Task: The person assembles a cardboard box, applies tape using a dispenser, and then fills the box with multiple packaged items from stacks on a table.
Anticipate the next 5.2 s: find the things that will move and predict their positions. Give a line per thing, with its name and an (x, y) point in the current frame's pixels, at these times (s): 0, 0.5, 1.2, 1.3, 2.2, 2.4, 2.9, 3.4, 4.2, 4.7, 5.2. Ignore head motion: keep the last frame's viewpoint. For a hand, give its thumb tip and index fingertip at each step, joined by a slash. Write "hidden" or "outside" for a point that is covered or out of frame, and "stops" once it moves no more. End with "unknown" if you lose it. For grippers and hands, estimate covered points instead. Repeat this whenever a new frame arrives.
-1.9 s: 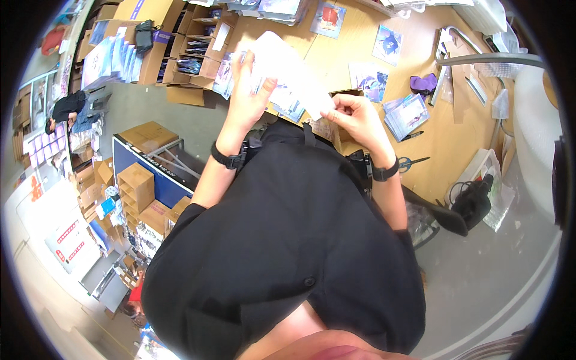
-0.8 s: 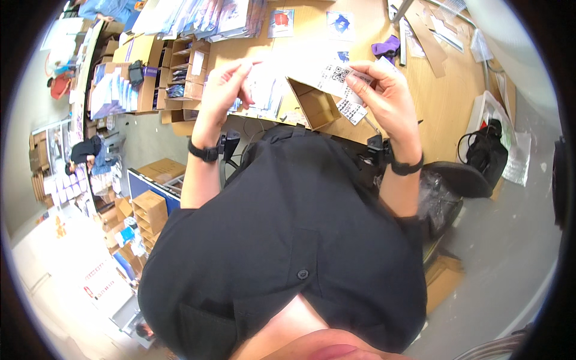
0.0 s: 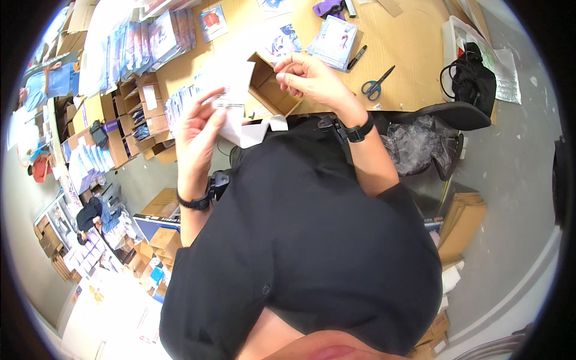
long white QR label strip: (234, 103) (222, 114) (251, 90) (251, 92) (247, 87) (216, 89) (203, 92) (211, 83) (262, 77) (266, 72) (254, 89)
left hand: (225, 112)/(221, 86) (205, 107)/(195, 81) (224, 91)/(222, 61) (223, 93)/(222, 63) (226, 100)/(203, 59) (185, 88)/(152, 61) (126, 95)/(103, 89) (147, 89)/(123, 69) (237, 88)/(236, 58) (232, 92)/(219, 52) (216, 95)/(206, 67)
right hand: (280, 76)/(278, 74) (314, 65)/(313, 62) (252, 78)/(248, 78) (250, 80)/(246, 82) (251, 116)/(254, 112) (257, 134)/(255, 131) (287, 118)/(274, 106) (283, 112)/(268, 95) (285, 117)/(277, 97) (287, 118)/(281, 95) (273, 122)/(265, 106)

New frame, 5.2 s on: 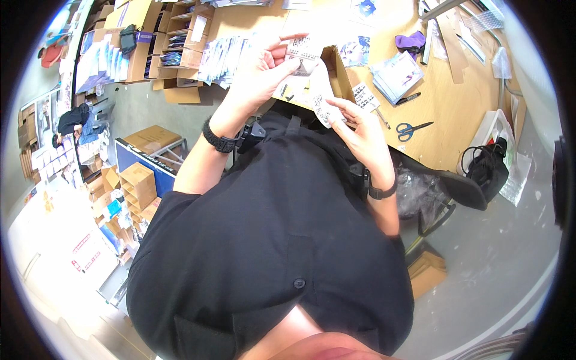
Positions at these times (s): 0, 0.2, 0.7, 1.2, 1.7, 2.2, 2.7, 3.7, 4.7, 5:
long white QR label strip: (317, 76) (302, 84) (281, 61) (269, 59) (223, 11) (215, 29) stops
small white sticker: hidden hidden hidden hidden (312, 30) (378, 123) (397, 142) (344, 90) (348, 78) (341, 97)
small open cardboard box: (337, 72) (337, 72) (337, 72) (337, 72) (337, 72) (328, 81) (332, 80) (321, 90) (326, 76) (322, 68)
left hand: (303, 64)/(306, 32) (287, 60)/(287, 30) (256, 52)/(259, 35) (241, 47)/(259, 27) outside (282, 61)/(297, 58) (308, 69)/(321, 60) (297, 62)/(316, 45) (298, 51)/(311, 40) (313, 79)/(322, 76)
right hand: (332, 119)/(330, 100) (326, 109)/(326, 93) (277, 71)/(279, 50) (242, 40)/(240, 31) (321, 30)/(325, 27) (378, 130)/(380, 129) (400, 152)/(401, 147) (352, 112)/(351, 97) (347, 113)/(368, 80) (372, 121)/(386, 108)

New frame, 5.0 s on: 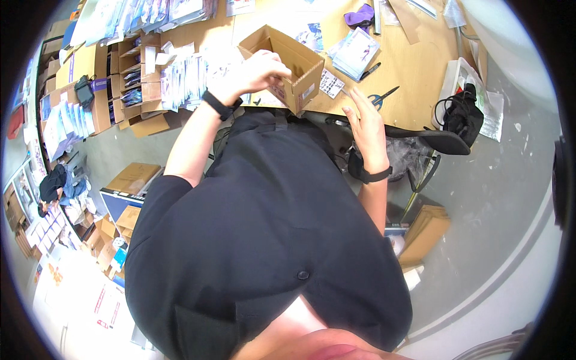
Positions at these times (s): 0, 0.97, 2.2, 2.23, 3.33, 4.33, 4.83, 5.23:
small white sticker: (308, 92) hidden (266, 60) (267, 57) hidden hidden hidden hidden
small open cardboard box: (283, 67) (261, 66) (255, 51) (254, 47) (279, 66) (267, 50) stops
left hand: (277, 82)/(285, 77) (256, 95)/(267, 92) (253, 43)/(256, 29) (253, 41)/(256, 28) (282, 100)/(285, 93) (230, 76)/(219, 64) (225, 80)/(214, 66) (199, 94)/(184, 81)
right hand: (343, 108)/(353, 92) (313, 109)/(323, 98) (337, 96)/(341, 79) (337, 97)/(341, 80) (352, 118)/(354, 107) (237, 83)/(252, 74) (325, 35)/(335, 36) (306, 50)/(329, 40)

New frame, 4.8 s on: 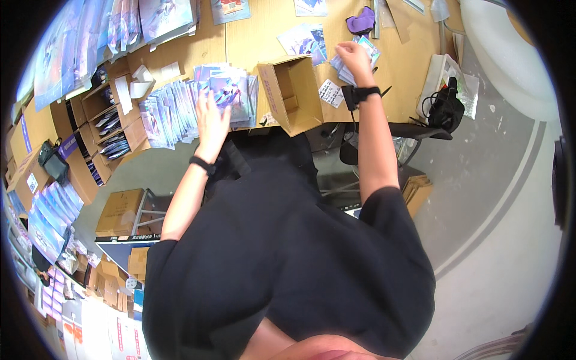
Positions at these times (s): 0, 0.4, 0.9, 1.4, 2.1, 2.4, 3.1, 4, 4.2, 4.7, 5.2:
holographic foil pouch: (301, 42) (297, 46) (310, 40) (370, 111) (365, 114) (349, 109) (337, 113) (325, 136) (319, 141) (371, 181) (367, 194)
blue character illustration card: hidden (309, 39) (320, 47) (391, 121) (384, 126) (388, 129) (451, 146) (436, 189) (440, 211) hidden hidden
left hand: (227, 107)/(210, 92) (202, 130)/(179, 118) (244, 121)/(234, 107) (340, 100)/(346, 85) (350, 132)/(342, 107) (352, 135)/(340, 106) (333, 139)/(327, 114) (316, 153)/(309, 136) (314, 155)/(306, 143) (339, 179)/(336, 172) (340, 187)/(336, 186)
right hand: (333, 48)/(340, 46) (301, 55)/(324, 43) (321, 47)/(324, 47) (400, 119)/(406, 123) (398, 132)/(408, 120) (410, 116)/(416, 103) (468, 157)/(473, 162) (443, 189)/(454, 203) (444, 216)/(459, 227) (415, 202)/(424, 206) (411, 205)/(419, 204)

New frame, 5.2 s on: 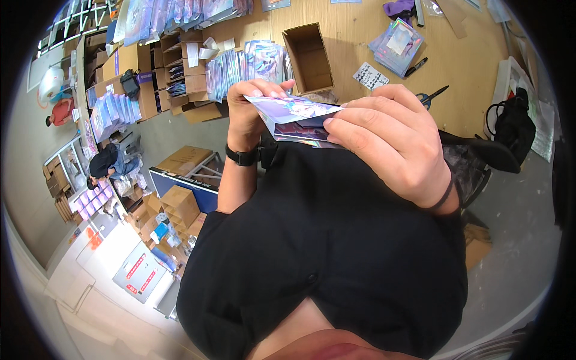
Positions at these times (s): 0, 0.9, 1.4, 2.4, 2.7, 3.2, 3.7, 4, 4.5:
holographic foil pouch: (295, 117) (283, 94) (273, 90) (272, 77) (281, 75) (301, 76) (297, 78) (294, 79) (290, 80)
pale blue and white text card: hidden (329, 129) (328, 124) (356, 100) (363, 95) (391, 73) (376, 65) (355, 64) (343, 65)
left hand: (269, 104)/(259, 98) (255, 97)/(248, 91) (254, 92)/(243, 89) (252, 87)/(242, 75) (258, 84)/(246, 71) (272, 81)/(262, 66) (269, 82)/(262, 67) (267, 83)/(259, 68) (261, 85)/(254, 70)
right hand: (351, 138)/(343, 121) (390, 161)/(383, 145) (389, 168)/(383, 153) (401, 119)/(404, 118) (404, 116)/(406, 113) (425, 94)/(428, 89) (412, 81)/(413, 74) (396, 76)/(396, 68) (383, 72)/(380, 59)

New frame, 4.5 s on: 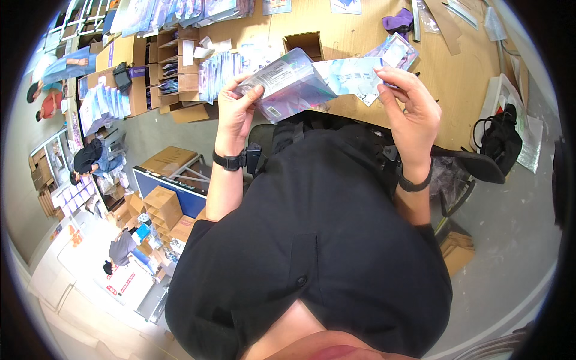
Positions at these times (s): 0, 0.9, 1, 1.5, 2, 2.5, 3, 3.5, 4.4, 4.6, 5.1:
holographic foil pouch: (288, 85) (252, 83) (238, 77) (171, 71) (192, 57) (160, 5) (62, 62) (79, 65) (128, 30) (126, 33) (114, 82)
left hand: (259, 88)/(252, 73) (234, 94)/(226, 82) (227, 83)/(222, 71) (162, 79)/(165, 65) (112, 87)/(114, 79) (52, 135)/(52, 130) (81, 94)/(78, 89) (88, 93)/(83, 84) (91, 91)/(85, 78) (91, 91)/(85, 78) (58, 129)/(54, 121)
right hand: (382, 85)/(381, 73) (297, 85)/(293, 77) (276, 80)/(268, 70) (184, 70)/(181, 64) (196, 46)/(203, 20) (124, 3)/outside unknown

